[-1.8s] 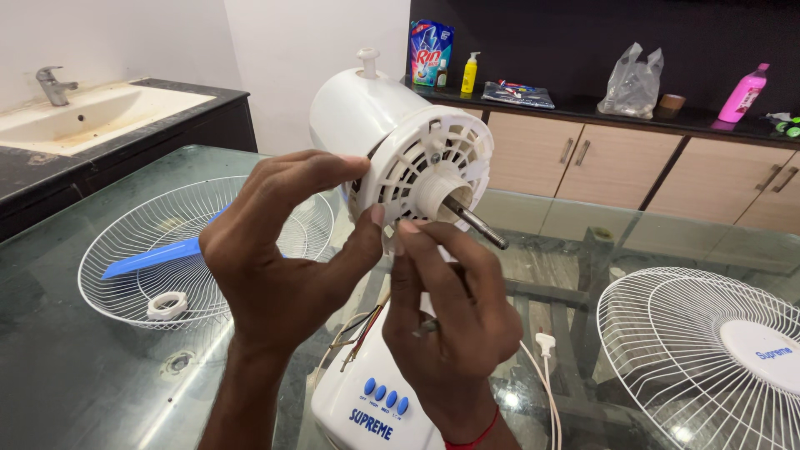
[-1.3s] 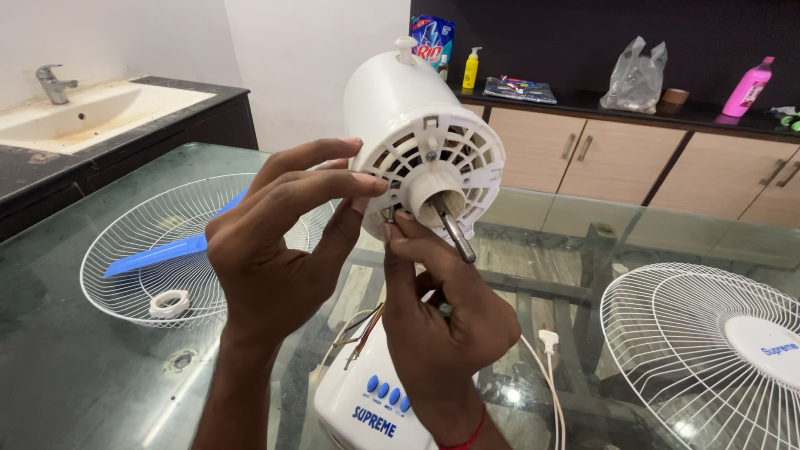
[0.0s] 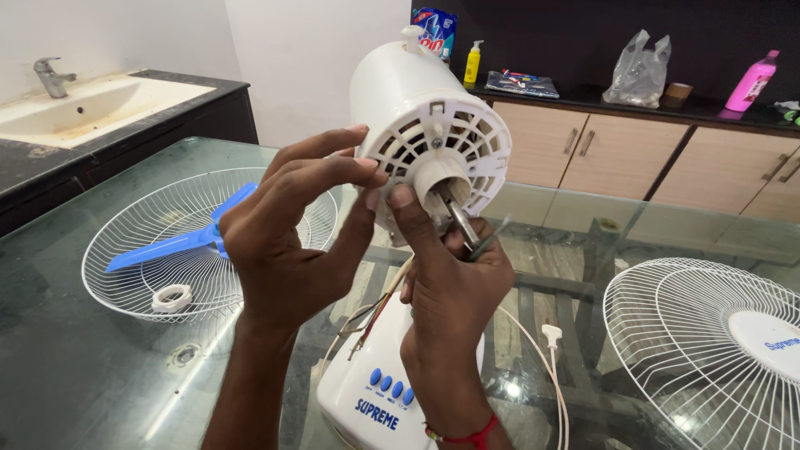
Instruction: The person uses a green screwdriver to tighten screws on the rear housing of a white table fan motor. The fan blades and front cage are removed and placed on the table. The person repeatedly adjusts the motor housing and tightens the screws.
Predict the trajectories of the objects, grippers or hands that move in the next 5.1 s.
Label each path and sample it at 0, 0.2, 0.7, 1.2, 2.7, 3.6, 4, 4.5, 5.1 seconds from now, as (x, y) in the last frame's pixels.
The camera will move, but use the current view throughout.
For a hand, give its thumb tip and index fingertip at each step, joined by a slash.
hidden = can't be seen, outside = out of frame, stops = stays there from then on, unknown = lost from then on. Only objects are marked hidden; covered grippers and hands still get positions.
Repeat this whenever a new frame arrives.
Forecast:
green screwdriver: (484, 245) (487, 241) (492, 257) (553, 243) (451, 295) (457, 282) (449, 279) (450, 267) (456, 259)
left hand: (378, 188)/(367, 168) (389, 191)/(385, 177) (402, 206)/(394, 186) (397, 195)/(371, 182) (403, 200)/(363, 179) (400, 205)/(365, 180) (394, 198)/(367, 179) stops
right hand: (408, 198)/(447, 238) (408, 202)/(441, 241) (432, 237)/(470, 271) (554, 295)/(558, 225) (441, 324)/(475, 321) (436, 285)/(502, 306) (445, 311)/(476, 269) (432, 281)/(482, 307) (438, 282)/(487, 290)

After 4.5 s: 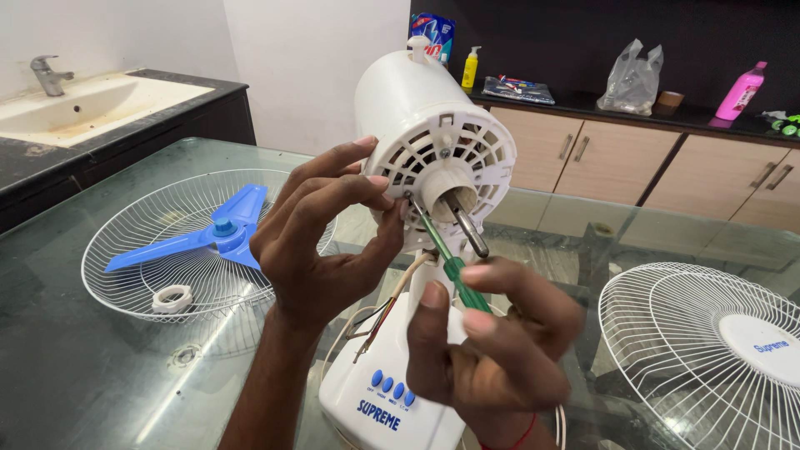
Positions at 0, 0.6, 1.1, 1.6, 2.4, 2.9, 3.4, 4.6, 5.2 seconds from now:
left hand: (397, 200)/(374, 183) (399, 204)/(378, 183) (399, 195)/(389, 179) (405, 198)/(404, 177) (394, 193)/(360, 161) (414, 198)/(377, 165) (406, 200)/(375, 163) (399, 197)/(373, 164) (393, 201)/(370, 166)
right hand: (436, 283)/(487, 308) (441, 284)/(491, 291) (463, 294)/(507, 293) (459, 295)/(494, 297) (439, 307)/(494, 306) (445, 296)/(522, 290) (458, 301)/(522, 332) (454, 316)/(488, 319) (441, 308)/(498, 334)

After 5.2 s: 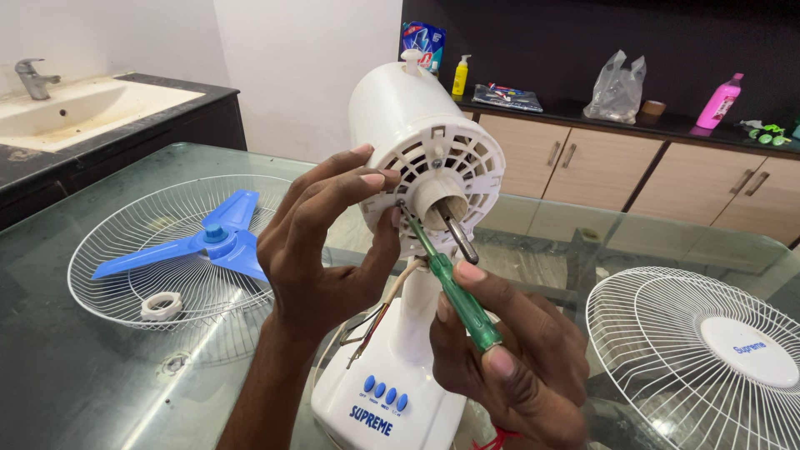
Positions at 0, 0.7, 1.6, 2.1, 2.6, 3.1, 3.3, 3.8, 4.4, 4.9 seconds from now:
green screwdriver: (450, 279) (446, 280) (449, 279) (459, 278) (468, 272) (455, 277) stops
right hand: (438, 310)/(494, 333) (420, 306)/(476, 328) (402, 278)/(473, 300) (463, 286)/(491, 227) (454, 291)/(522, 302) (442, 299)/(489, 290) (432, 300)/(495, 329) (433, 317)/(493, 343) (442, 303)/(508, 336) (439, 318)/(508, 346)

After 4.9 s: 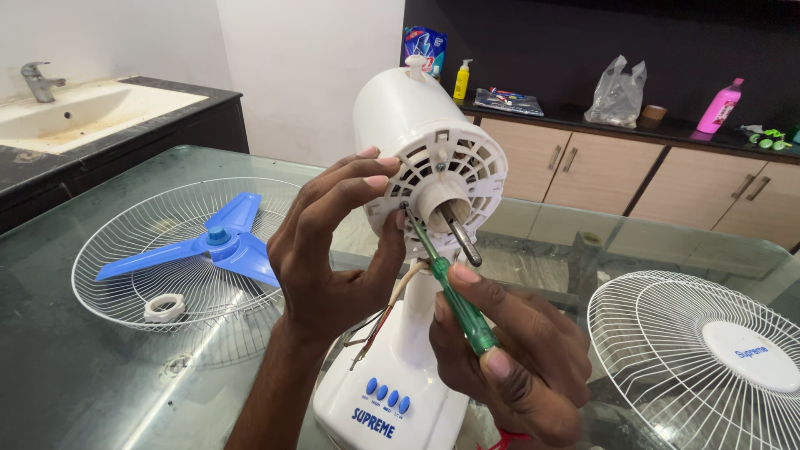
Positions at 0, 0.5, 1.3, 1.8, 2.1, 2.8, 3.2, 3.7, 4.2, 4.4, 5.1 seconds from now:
green screwdriver: (449, 281) (447, 283) (443, 284) (443, 285) (441, 281) (446, 280) (433, 289) (438, 284) (450, 274) (448, 266) (443, 285)
left hand: (403, 209)/(373, 178) (401, 211)/(371, 178) (401, 217)/(366, 176) (390, 212)/(362, 178) (389, 212)/(361, 182) (391, 215)/(368, 160) (386, 215)/(373, 161) stops
right hand: (437, 320)/(505, 349) (421, 309)/(482, 321) (437, 330)/(492, 351) (434, 313)/(488, 341) (439, 307)/(459, 334) (431, 284)/(491, 300) (439, 338)/(474, 347) (414, 308)/(463, 307) (445, 294)/(473, 303) (438, 283)/(472, 291) (415, 289)/(470, 295)

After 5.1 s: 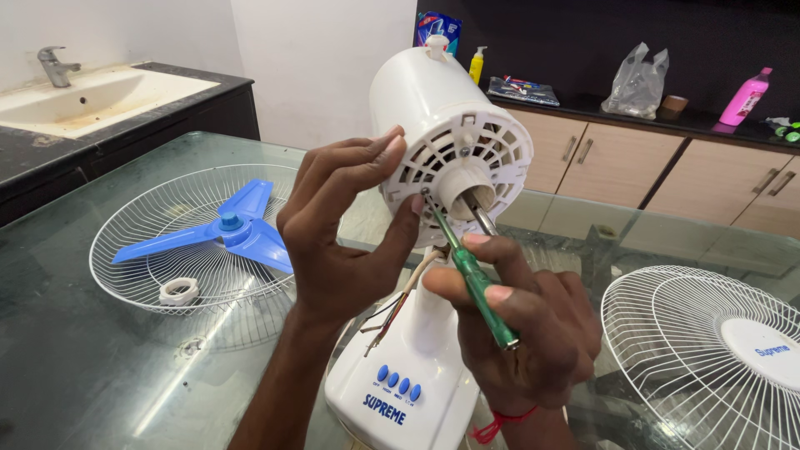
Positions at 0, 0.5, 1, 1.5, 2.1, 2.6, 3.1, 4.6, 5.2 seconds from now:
white table fan: (452, 143) (454, 145) (434, 148) (429, 160) (430, 168) (432, 169) (433, 165) (418, 179) (433, 162)
green screwdriver: (470, 270) (559, 300) (677, 215) (593, 267) (604, 279) (609, 279) (608, 273) (561, 412) (605, 274)
left hand: (413, 197)/(400, 146) (409, 200)/(395, 150) (412, 203)/(388, 161) (324, 180)/(315, 178) (307, 297)/(309, 290) (311, 289)/(314, 284) (304, 300)/(308, 297) (370, 345)/(376, 318) (227, 411)/(275, 328)
right hand: (439, 274)/(500, 280) (554, 292)/(646, 279) (684, 196)/(721, 164) (544, 206)/(547, 205) (553, 218)/(556, 227) (554, 210)/(558, 238) (551, 212)/(555, 237) (482, 357)/(484, 316) (554, 238)/(561, 223)

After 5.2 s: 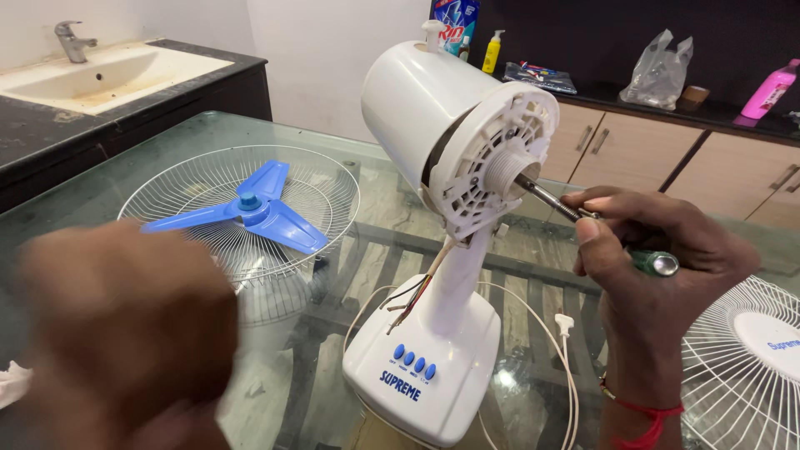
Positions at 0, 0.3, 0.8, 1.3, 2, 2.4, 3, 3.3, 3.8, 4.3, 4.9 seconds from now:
white table fan: (470, 145) (482, 138) (493, 133) (491, 136) stops
green screwdriver: (644, 259) (620, 276) (579, 242) (574, 233) (580, 218) (595, 206) (591, 199) (589, 201) (593, 201) (587, 202) (633, 212)
small metal screw: hidden (555, 234) (523, 192) (524, 182) (527, 171) (526, 168) (526, 168) (524, 167) (528, 167) (522, 173) hidden
left hand: (290, 371)/(329, 297) (447, 236)/(426, 161) (492, 224)/(470, 155) (495, 219)/(481, 146) (501, 225)/(486, 139) (496, 214)/(483, 135) (227, 268)/(298, 231) (186, 242)/(307, 254) (425, 168)/(406, 165) (483, 213)/(481, 166) (516, 193)/(515, 166)
right hand: (592, 223)/(599, 208) (558, 235)/(572, 220) (527, 204)/(542, 194) (523, 196)/(542, 186) (535, 184)/(559, 186) (536, 181)/(569, 197) (530, 179)/(542, 157) (532, 178)/(548, 155) (533, 180)/(550, 157) (528, 184)/(544, 159) (559, 190)/(582, 164)

